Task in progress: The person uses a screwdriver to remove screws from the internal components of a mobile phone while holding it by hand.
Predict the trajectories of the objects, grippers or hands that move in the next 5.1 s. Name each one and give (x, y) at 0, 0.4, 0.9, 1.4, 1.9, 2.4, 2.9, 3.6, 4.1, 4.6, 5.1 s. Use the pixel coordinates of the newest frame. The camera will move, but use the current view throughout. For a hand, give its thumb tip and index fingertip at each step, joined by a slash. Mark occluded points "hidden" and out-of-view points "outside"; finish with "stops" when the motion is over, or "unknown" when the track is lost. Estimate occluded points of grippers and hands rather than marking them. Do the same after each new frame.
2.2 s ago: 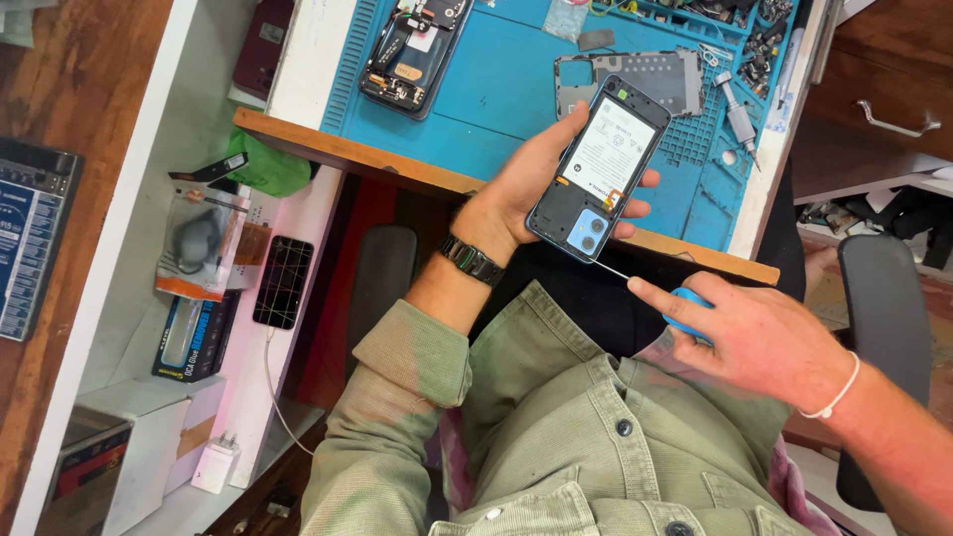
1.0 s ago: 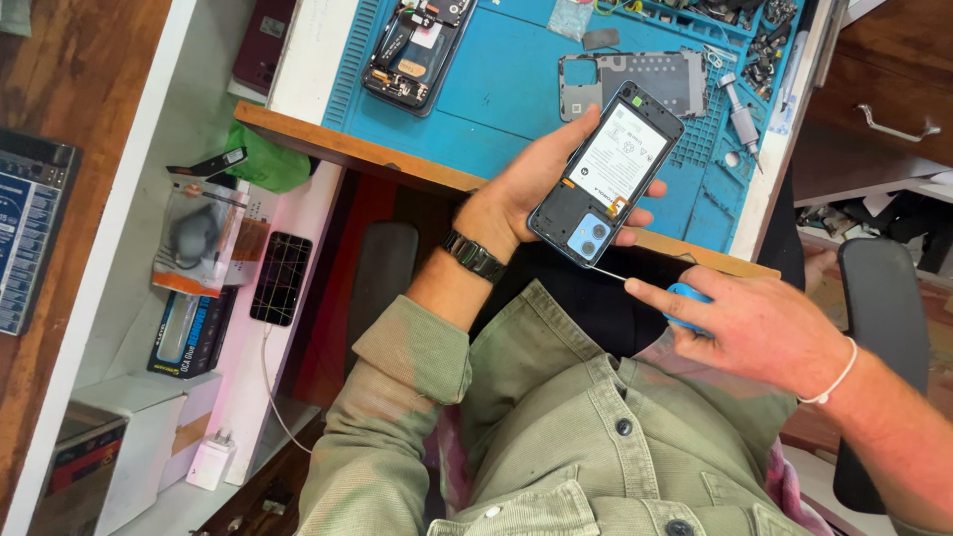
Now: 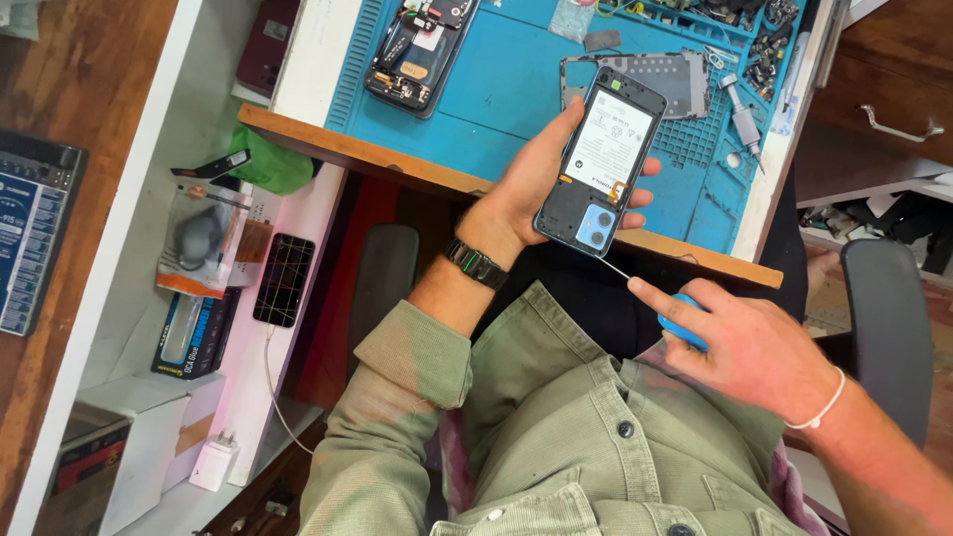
blue electric screwdriver: (683, 319) (690, 317) (695, 319) (695, 321) (676, 313) (636, 331) (677, 311) (663, 336) (671, 310) stops
right hand: (668, 346)/(628, 277) (678, 344)/(634, 277) (681, 347)/(637, 277) (675, 349)/(635, 274) (667, 336)/(622, 269) (644, 359)/(593, 302) (668, 337)/(623, 269) (654, 354)/(611, 296) (660, 331)/(618, 269) stops

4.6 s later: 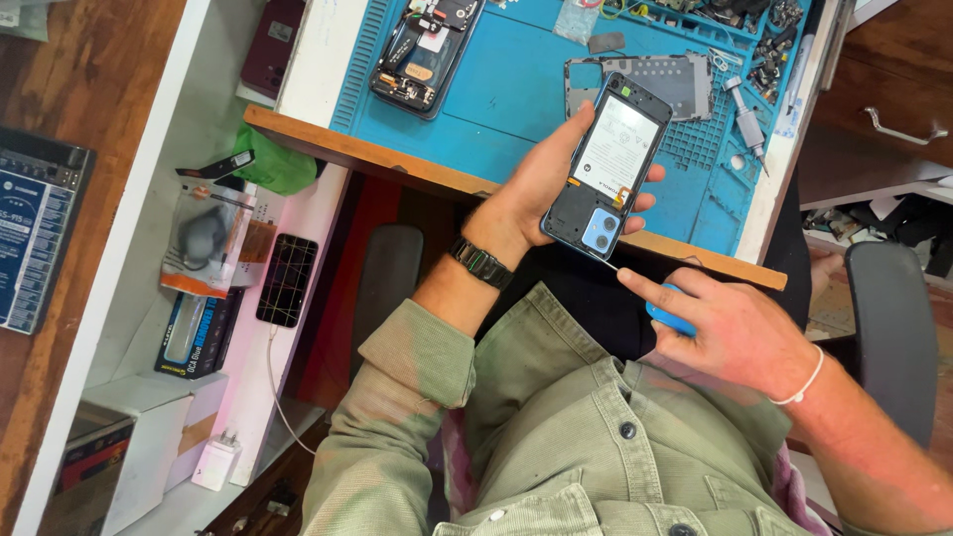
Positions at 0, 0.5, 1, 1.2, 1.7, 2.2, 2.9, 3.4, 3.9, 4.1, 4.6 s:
blue electric screwdriver: (670, 311) (671, 310) (672, 309) (670, 311) (668, 313) (664, 317) (654, 316) (664, 315) (662, 317) (653, 319) (653, 317)
left hand: (584, 103)/(652, 131) (586, 104)/(654, 130) (586, 104)/(654, 130) (584, 104)/(652, 130) (585, 103)/(652, 130) (576, 100)/(645, 119) (571, 99)/(640, 115) (567, 99)/(637, 113) stops
right hand: (661, 333)/(617, 270) (663, 331)/(619, 271) (665, 332)/(621, 273) (662, 333)/(618, 272) (660, 334)/(619, 273) (654, 337)/(619, 270) (643, 333)/(614, 267) (652, 330)/(627, 262) (649, 334)/(622, 265) stops

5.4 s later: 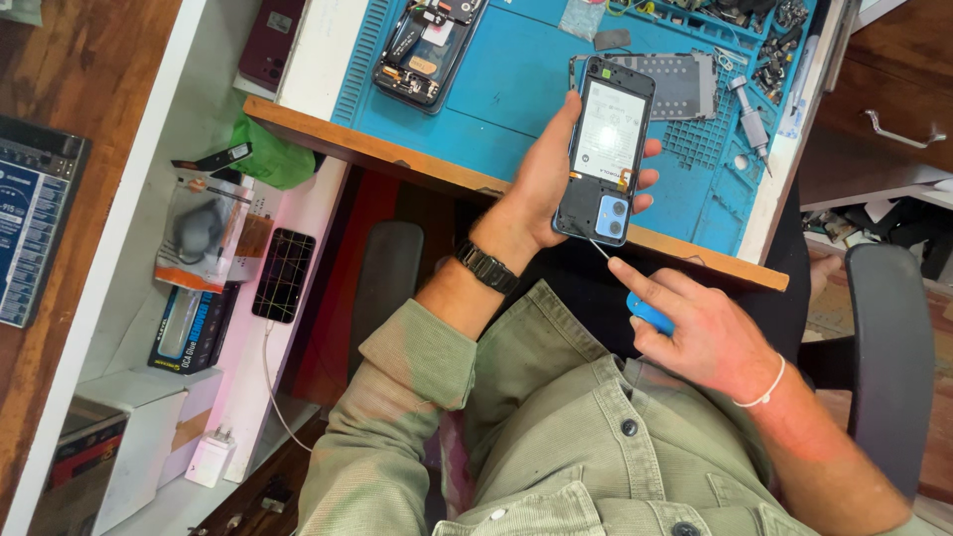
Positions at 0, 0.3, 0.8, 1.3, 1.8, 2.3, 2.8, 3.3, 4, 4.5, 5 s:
blue smartphone with exposed white battery: (603, 152) (601, 149) (598, 148) (597, 147) (593, 142) (584, 142) (576, 134) stops
blue electric screwdriver: (649, 313) (646, 314) (647, 312) (640, 313) (636, 315) (634, 315) (620, 319) (633, 312) stops
left hand: (569, 97)/(640, 107) (564, 96)/(636, 104) (560, 95)/(633, 104) (558, 96)/(632, 102) (547, 97)/(624, 96) (538, 97)/(614, 91) (527, 96)/(605, 85) stops
right hand: (638, 328)/(612, 260) (636, 330)/(611, 262) (636, 327)/(613, 259) (629, 327)/(606, 259) (625, 328)/(606, 259) (622, 327)/(602, 257) (615, 332)/(594, 263) (622, 324)/(602, 254) stops

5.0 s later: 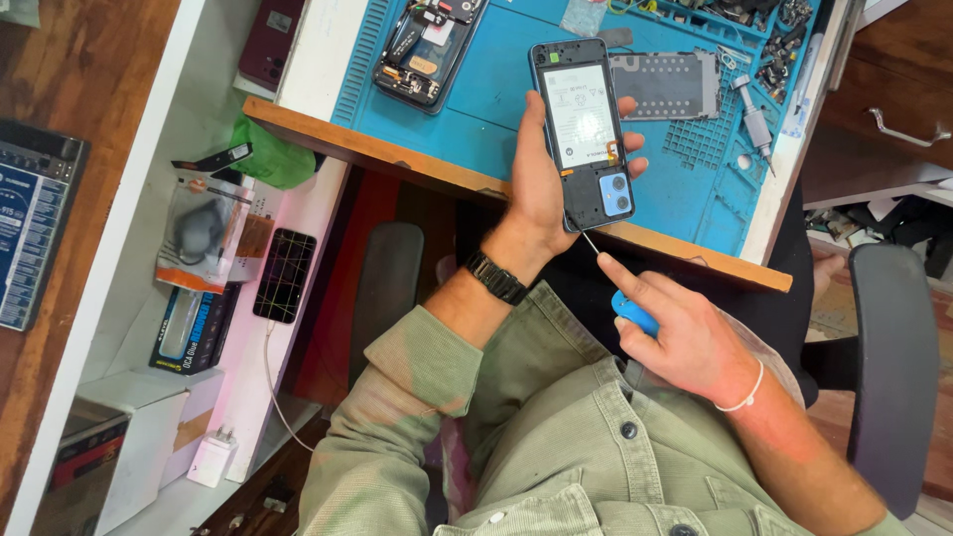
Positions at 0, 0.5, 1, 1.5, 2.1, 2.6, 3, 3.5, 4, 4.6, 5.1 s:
blue smartphone with exposed white battery: (581, 134) (585, 135) (584, 136) (581, 134) (606, 254) (653, 330) (566, 348) (612, 408) (559, 207) (568, 128) (555, 131)
blue electric screwdriver: (634, 313) (638, 312) (633, 314) (640, 317) (688, 309) (689, 336) (713, 350) (843, 320) (718, 325) (649, 323) (637, 312)
left hand: (528, 94)/(607, 82) (536, 92)/(616, 86) (533, 93)/(613, 84) (528, 91)/(613, 78) (637, 172)/(663, 184) (677, 219)/(665, 228) (565, 185)/(578, 206) (693, 307)/(693, 300) (503, 139)/(572, 161) (514, 84)/(606, 74) (494, 98)/(579, 80)
right hand: (624, 326)/(602, 256) (625, 323)/(605, 255) (623, 325)/(603, 257) (631, 331)/(617, 261) (681, 323)/(684, 233) (673, 348)/(672, 264) (711, 369)/(688, 290) (843, 333)/(844, 244) (721, 329)/(713, 249) (635, 334)/(621, 255) (623, 321)/(615, 237)

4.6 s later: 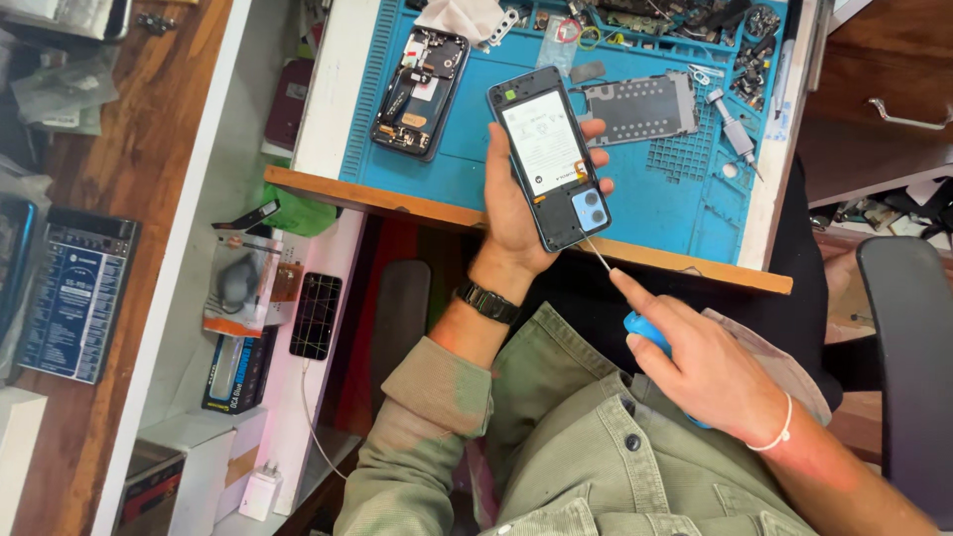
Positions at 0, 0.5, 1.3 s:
blue electric screwdriver: (646, 332) (634, 323) (623, 308)
left hand: (493, 125)/(577, 106) (478, 139)/(554, 113) (485, 136)/(563, 120)
right hand: (634, 344)/(613, 269) (620, 332)/(606, 253) (613, 317)/(596, 238)

